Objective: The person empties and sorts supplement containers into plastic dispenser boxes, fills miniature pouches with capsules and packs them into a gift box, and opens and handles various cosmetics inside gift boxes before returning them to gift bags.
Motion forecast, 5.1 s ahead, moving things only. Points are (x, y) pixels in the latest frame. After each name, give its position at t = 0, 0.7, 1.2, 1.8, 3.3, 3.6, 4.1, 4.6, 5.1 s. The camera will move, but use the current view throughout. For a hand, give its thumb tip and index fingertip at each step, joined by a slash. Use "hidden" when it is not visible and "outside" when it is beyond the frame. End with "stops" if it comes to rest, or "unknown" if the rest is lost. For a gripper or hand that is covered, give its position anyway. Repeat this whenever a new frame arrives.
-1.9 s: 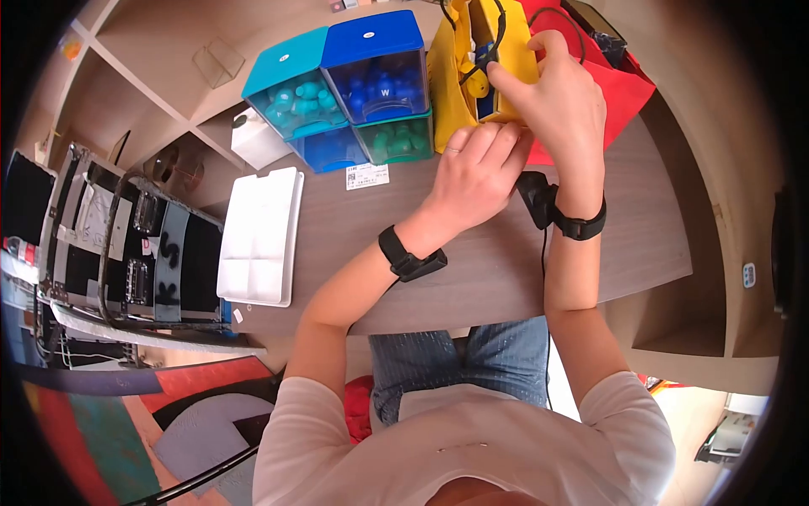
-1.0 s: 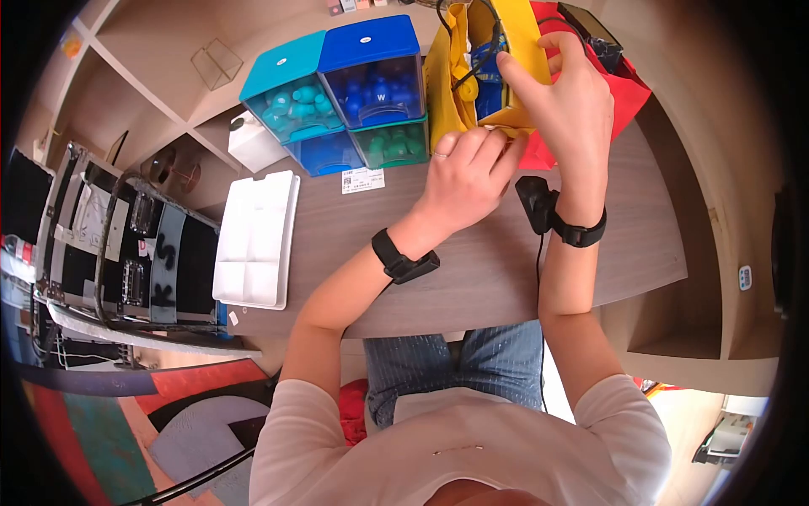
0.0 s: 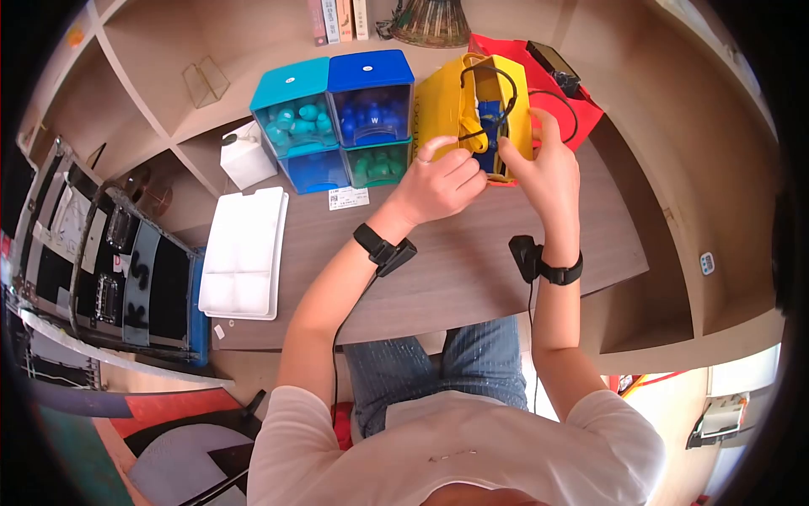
yellow paper gift bag: (442, 108) (453, 127) (454, 125) (477, 132) (473, 151) (511, 114) (446, 128) (450, 123) (459, 139)
yellow box sleeve with ribbon bow: (478, 108) (496, 139) (482, 116) (521, 171) (591, 223) (612, 232) (589, 237) (542, 245) (511, 247)
yellow gift box tray: (502, 116) (539, 149) (516, 152) (555, 156) (633, 261) (655, 267) (644, 268) (609, 257) (578, 249)
left hand: (478, 179)/(476, 179) (502, 216)/(489, 195) (497, 212)/(493, 206) (503, 216)/(498, 166) (392, 103)/(403, 93) (426, 135)/(461, 127) (433, 164)/(461, 156) (428, 167)/(458, 168) (453, 193)/(466, 195)
right hand: (502, 141)/(533, 115) (541, 183)/(571, 163) (512, 201)/(554, 153) (558, 185)/(578, 166) (626, 282)/(617, 266) (642, 289)/(635, 275) (632, 292)/(628, 280) (607, 282)/(601, 269) (582, 272)/(577, 260)

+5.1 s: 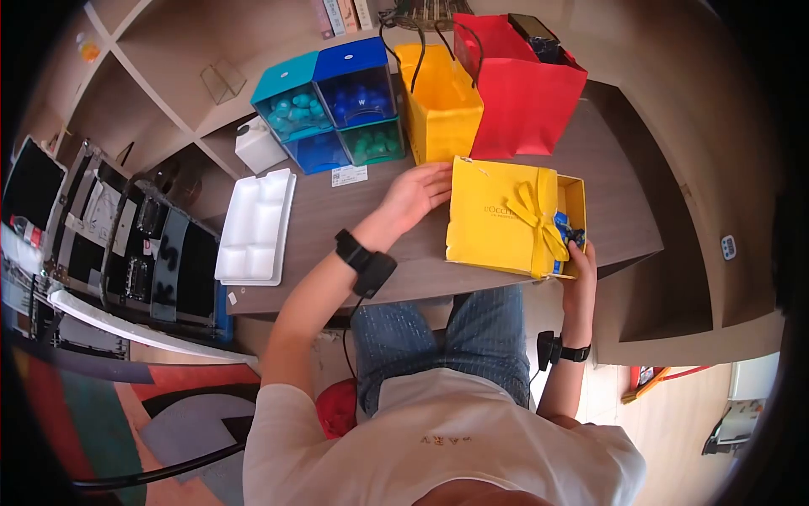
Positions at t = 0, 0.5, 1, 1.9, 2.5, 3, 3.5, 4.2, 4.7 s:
yellow box sleeve with ribbon bow: (503, 218) (456, 203) (322, 228) (352, 228) (233, 226) (238, 231) stops
yellow gift box tray: (569, 218) (527, 203) (410, 209) (481, 210) (409, 228) (382, 234) (391, 227) (402, 235) (407, 232)
miniature blue zip pouch: hidden hidden (347, 247) (347, 247) (347, 247) (347, 247) (361, 246) (405, 197) (450, 185)
miniature blue zip pouch: hidden hidden (343, 218) (343, 218) (343, 218) (343, 218) (343, 218) (364, 217) (381, 223)
miniature blue zip pouch: hidden hidden (386, 245) (386, 245) (386, 245) (386, 245) (386, 245) (420, 236) (411, 247)
left hand: (433, 163)/(449, 165) (402, 188)/(413, 190) (283, 246)/(287, 251) (307, 238)/(312, 244) (200, 248)/(206, 249) (228, 257)/(216, 248) (374, 262)/(371, 250) (358, 257)/(359, 237) (379, 244)/(369, 223)
right hand: (575, 241)/(572, 230) (534, 218)/(534, 206) (448, 210)/(451, 196) (526, 209)/(526, 200) (457, 230)/(460, 207) (424, 247)/(435, 204) (377, 266)/(380, 237) (425, 199)/(426, 185) (481, 173)/(470, 166)

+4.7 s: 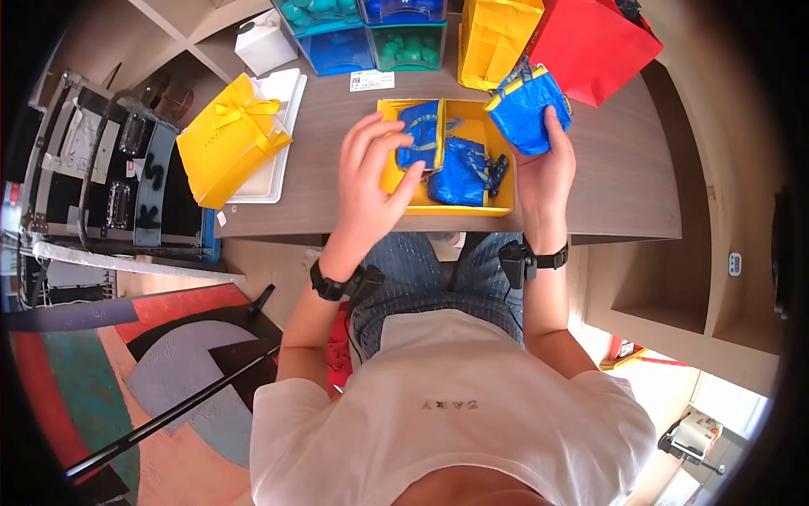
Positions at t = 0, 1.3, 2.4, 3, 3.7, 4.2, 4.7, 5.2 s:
miniature blue zip pouch: (528, 111) (478, 131) (495, 113) (487, 25) (415, 10) (439, 26) (417, 24) (422, 45)
left hand: (416, 164)/(409, 137) (418, 134)/(405, 95) (373, 11)/(395, 12) (479, 38)/(475, 22) (454, 29)/(431, 22) (471, 53)/(464, 41) (431, 78)/(496, 26) (448, 101)/(491, 51)
right hand: (551, 107)/(533, 96) (446, 172)/(465, 131) (502, 142)/(494, 122) (530, 51)/(516, 33) (487, 32)/(473, 7) (484, 54)/(481, 19) (498, 68)/(449, 33) outside

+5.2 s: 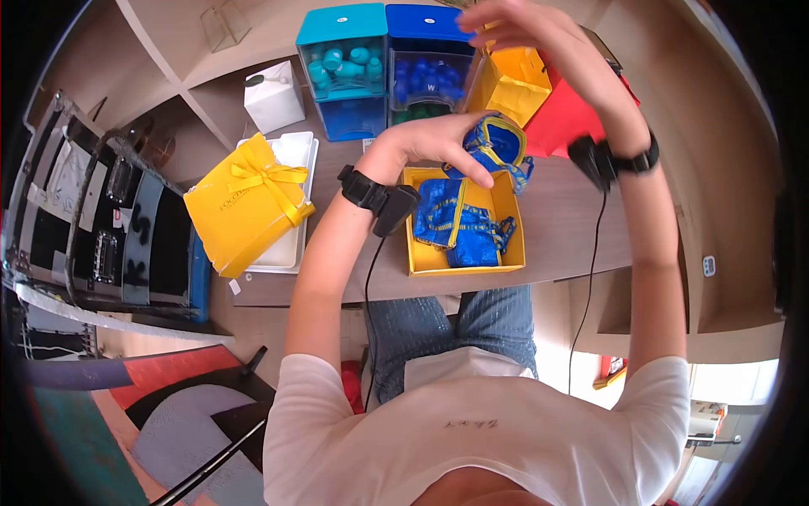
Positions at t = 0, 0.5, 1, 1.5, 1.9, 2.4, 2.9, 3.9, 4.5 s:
miniature blue zip pouch: (494, 148) (472, 140) (474, 151) (469, 148) (469, 149) (470, 148) (474, 139) (474, 135) (466, 134)
handful of blue capsules: hidden hidden hidden hidden hidden (443, 48) (487, 84) (487, 66) (480, 123)
left hand: (493, 187)/(514, 134) (482, 176)/(492, 131) (477, 184)/(487, 147) (476, 176)/(485, 139) (473, 178)/(483, 143) (470, 179)/(483, 142) (454, 175)/(501, 127) (458, 176)/(501, 107) (447, 170)/(490, 108)
right hand: (510, 17)/(471, 28) (389, 47)/(420, 75) (407, 33)/(408, 57) (369, 54)/(403, 89) (375, 60)/(421, 98) (440, 83)/(435, 70) (481, 119)/(464, 110) (475, 64)/(457, 71) (479, 114)/(461, 103)

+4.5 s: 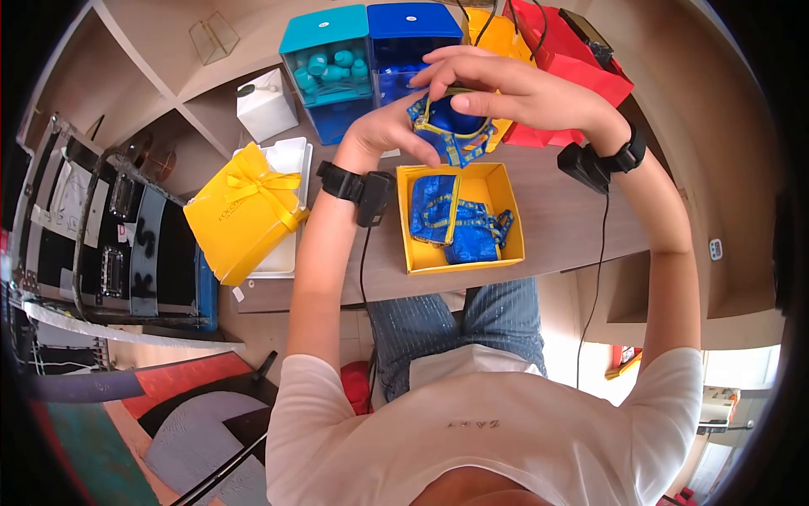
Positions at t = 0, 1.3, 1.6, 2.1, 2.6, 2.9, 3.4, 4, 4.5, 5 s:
miniature blue zip pouch: (453, 129) (475, 135) (472, 133) (459, 119) (458, 123) (473, 151) (499, 149) (499, 157) (497, 185) (495, 181)
handful of blue capsules: (463, 116) (484, 142) (484, 142) (484, 142) (484, 142) (484, 142) (484, 142) hidden hidden hidden
left hand: (435, 166)/(476, 101) (471, 152)/(501, 109) (469, 151)/(500, 106) (450, 141)/(484, 94) (441, 120)/(479, 87) (471, 151)/(498, 122) (489, 174)/(513, 139) (497, 174)/(504, 146) (449, 192)/(465, 184) (445, 181)/(453, 177)
right hand: (460, 108)/(442, 98) (360, 64)/(414, 92) (355, 53)/(407, 92) (426, 54)/(450, 64) (489, 140)/(477, 100) (504, 173)/(494, 158) (527, 185)/(524, 156) (528, 181)/(527, 161) (513, 181)/(521, 177) (501, 204)/(510, 182)

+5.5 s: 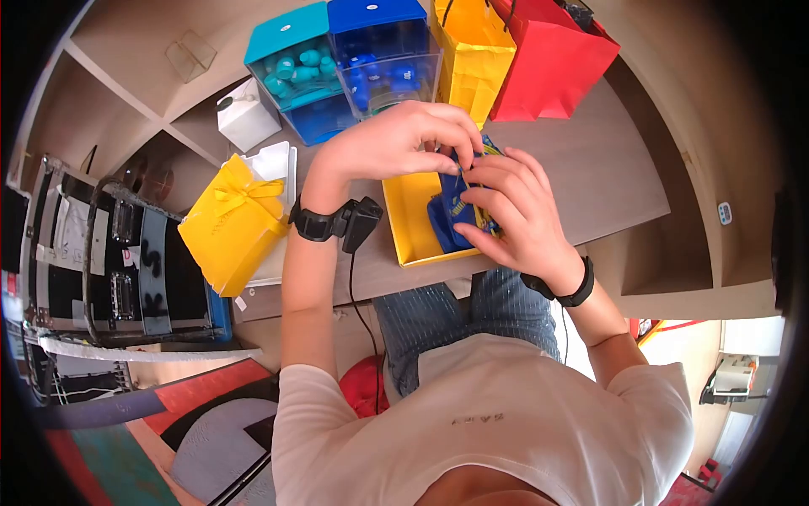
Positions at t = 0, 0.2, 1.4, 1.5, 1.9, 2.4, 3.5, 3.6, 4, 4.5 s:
miniature blue zip pouch: (465, 196) (470, 172) (476, 148) (478, 148) (457, 154) (331, 122) (323, 142) stops
clear drawer of teal capsules: (298, 73) (298, 73) (298, 73) (298, 73) (298, 73) (298, 73) (293, 101) (293, 101) (294, 109) (294, 109)
left hand: (452, 165)/(460, 162) (449, 145)/(454, 135) (452, 214)/(491, 91) (462, 223)/(505, 93) (456, 210)/(501, 97) (357, 136)/(337, 89) (345, 154)/(312, 115) (344, 154)/(311, 116) stops
right hand: (469, 223)/(469, 191) (469, 212)/(467, 197) (480, 210)/(469, 171) (478, 203)/(463, 157) (491, 202)/(462, 158) (387, 25)/(365, 1) (237, 90)/(258, 76) (225, 95)/(260, 79) (251, 110)/(260, 95) (259, 112)/(258, 100)

